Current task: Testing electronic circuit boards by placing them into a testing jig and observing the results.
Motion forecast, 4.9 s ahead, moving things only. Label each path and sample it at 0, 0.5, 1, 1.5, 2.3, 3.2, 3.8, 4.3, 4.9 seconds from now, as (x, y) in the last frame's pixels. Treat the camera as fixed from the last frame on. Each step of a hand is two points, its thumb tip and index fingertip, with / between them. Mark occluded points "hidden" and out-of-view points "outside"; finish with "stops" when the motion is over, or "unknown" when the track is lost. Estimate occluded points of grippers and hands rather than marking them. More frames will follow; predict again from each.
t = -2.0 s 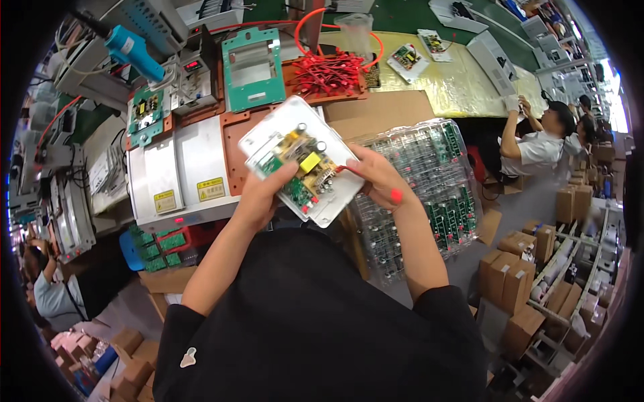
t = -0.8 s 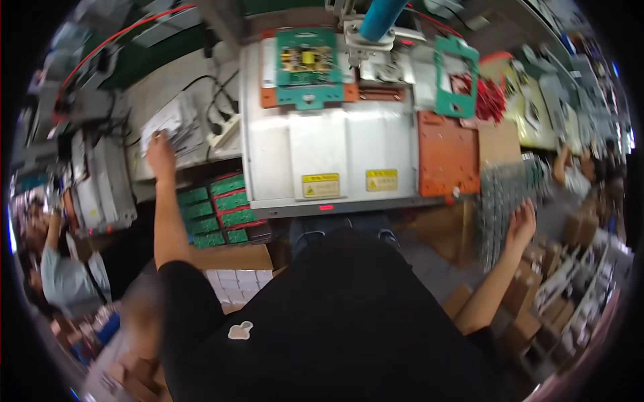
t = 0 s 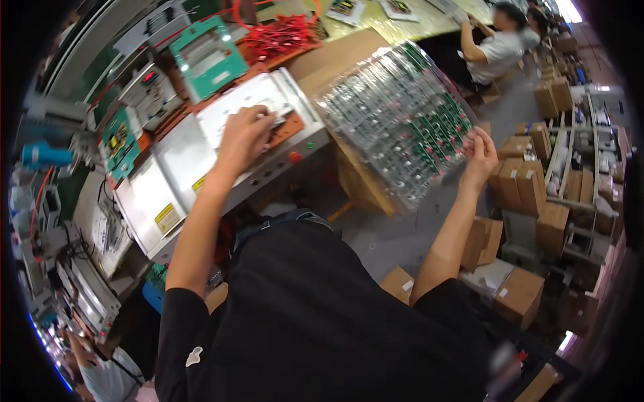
white plastic base plate: (241, 111) (233, 110) (252, 104) (236, 92) stops
narrow green circuit board: hidden (428, 152) (425, 106) (254, 95) (246, 109) stops
green hinged jig lid: (208, 56) (208, 56) (208, 56) (208, 56) (208, 56) (245, 94) (231, 92) stops
yellow power supply board: hidden hidden hidden hidden hidden hidden hidden (205, 230) (238, 223)
left hand: (266, 133)/(274, 118) (237, 138)/(240, 121) (260, 119)/(264, 102) (258, 100)/(259, 94) (269, 127)/(260, 120) (290, 151)/(282, 150) (299, 104)/(296, 101) (208, 228)/(202, 230) (242, 224)/(234, 224)
right hand: (477, 134)/(475, 127) (428, 162)/(431, 154) (425, 118)/(426, 110) (294, 82)/(286, 79) (281, 79)/(272, 69) (307, 116)/(295, 111) (316, 82)/(306, 79) (303, 141)/(295, 145) (300, 178)/(288, 181)

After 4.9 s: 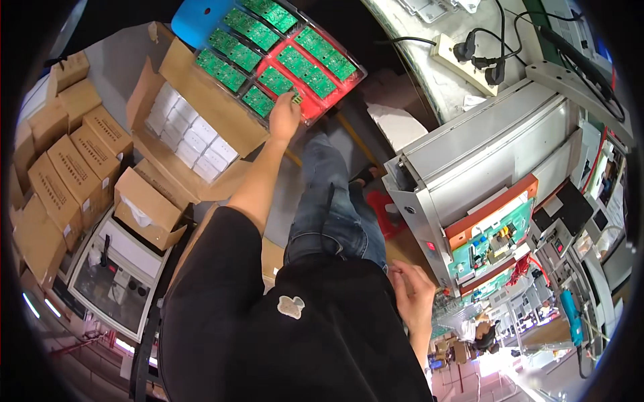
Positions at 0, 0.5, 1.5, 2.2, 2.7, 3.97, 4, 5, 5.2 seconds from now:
yellow power supply board: (296, 100) (350, 196) (453, 220) (464, 220) (469, 224) (500, 295) stops
left hand: (294, 103)/(291, 91) (362, 151)/(371, 147) (441, 215)/(451, 212) (391, 192)/(408, 181) (399, 194)/(416, 184) (394, 188)/(412, 179) (396, 190)/(413, 181) (293, 36)/(293, 22) (313, 58)/(311, 30)
right hand: (397, 273)/(395, 262) (418, 271)/(427, 269) (444, 220)/(460, 217) (446, 254)/(461, 251) (459, 207)/(473, 202) (448, 254)/(463, 253) (448, 257)/(462, 256) (403, 242)/(405, 240) (409, 242)/(411, 239)

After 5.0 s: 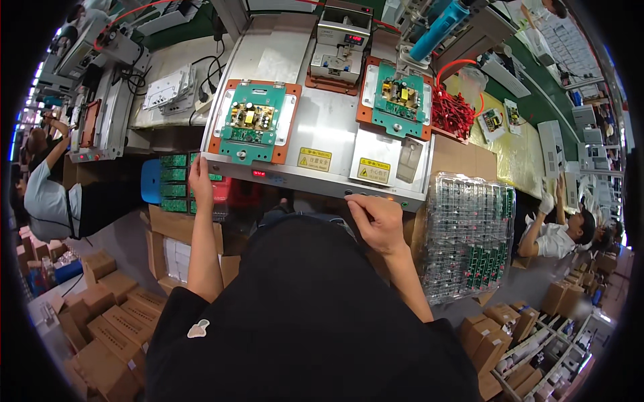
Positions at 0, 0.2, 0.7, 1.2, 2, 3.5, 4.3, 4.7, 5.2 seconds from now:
green hinged jig lid: (252, 121) (252, 121) (252, 121) (252, 121) (301, 47) (289, 56) stops
white plate with mounted circuit boards: (253, 117) (253, 117) (253, 117) (253, 117) (253, 117) (356, 207) (388, 155) (409, 171) (410, 172)
red connector wire: hidden hidden hidden hidden hidden hidden (448, 109) (413, 140) (437, 173)
left hand: (202, 159)/(201, 153) (219, 161)/(209, 149) (233, 149)/(221, 137) (288, 157)/(284, 143) (260, 202)/(264, 192) (291, 215)/(290, 193) (331, 161)/(329, 137) (355, 180)/(352, 175) (355, 161)/(358, 147)
right hand: (352, 204)/(349, 200) (355, 198)/(353, 194) (362, 187)/(359, 184) (350, 198)/(346, 195) (292, 106)/(290, 103) (433, 86)/(435, 82) (452, 115)/(449, 106) (419, 146)/(418, 139) (459, 173)/(455, 155)

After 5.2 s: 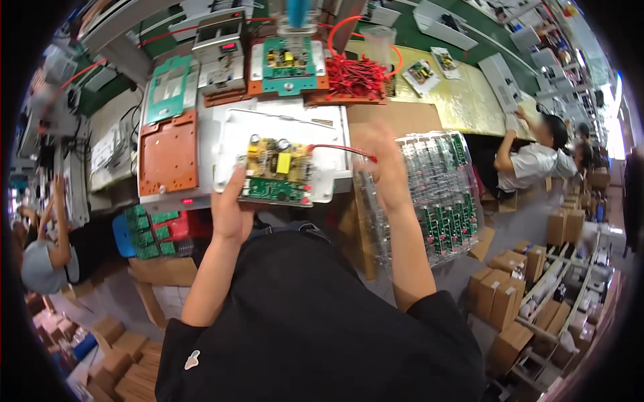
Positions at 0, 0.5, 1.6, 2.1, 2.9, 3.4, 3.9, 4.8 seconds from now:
white plate with mounted circuit boards: (276, 159) (465, 102) hidden hidden (461, 82) (461, 82) hidden hidden
red connector wire: (342, 149) (489, 113) hidden hidden hidden hidden hidden hidden
white plastic base plate: (105, 149) (105, 149) (132, 153) (165, 156) (159, 156) (153, 155) stops
narrow green circuit board: hidden hidden hidden hidden (419, 222) (190, 182) (177, 165) (160, 168)
left hand: (242, 165)/(249, 150) (249, 193)/(249, 182) (148, 179)/(148, 165) (171, 191)/(177, 171) (163, 174)/(166, 160) (201, 186)/(202, 168) (188, 168)/(187, 157) (203, 178)/(195, 179)
right hand: (364, 140)/(359, 122) (469, 116)/(455, 112) (299, 187)/(299, 174) (324, 217)/(326, 204) (426, 223)/(427, 224) (232, 167)/(231, 167) (219, 161)/(214, 151) (185, 58)/(177, 46)

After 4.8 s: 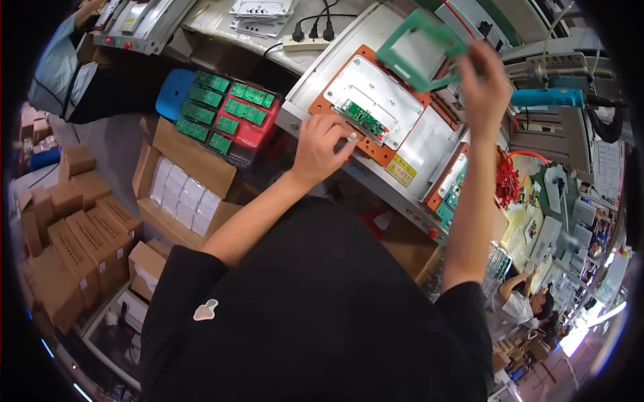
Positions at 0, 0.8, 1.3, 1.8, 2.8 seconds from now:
green hinged jig lid: (423, 50) (367, 99) (371, 98) (372, 99) (423, 115)
left hand: (353, 142)/(347, 136) (328, 147)/(330, 132) (335, 146)/(336, 130) (341, 146)/(346, 128) (417, 161)/(418, 150)
right hand: (456, 61)/(464, 45) (365, 156)/(359, 140) (373, 156)/(364, 140) (376, 157)/(365, 141) (425, 185)/(415, 169)

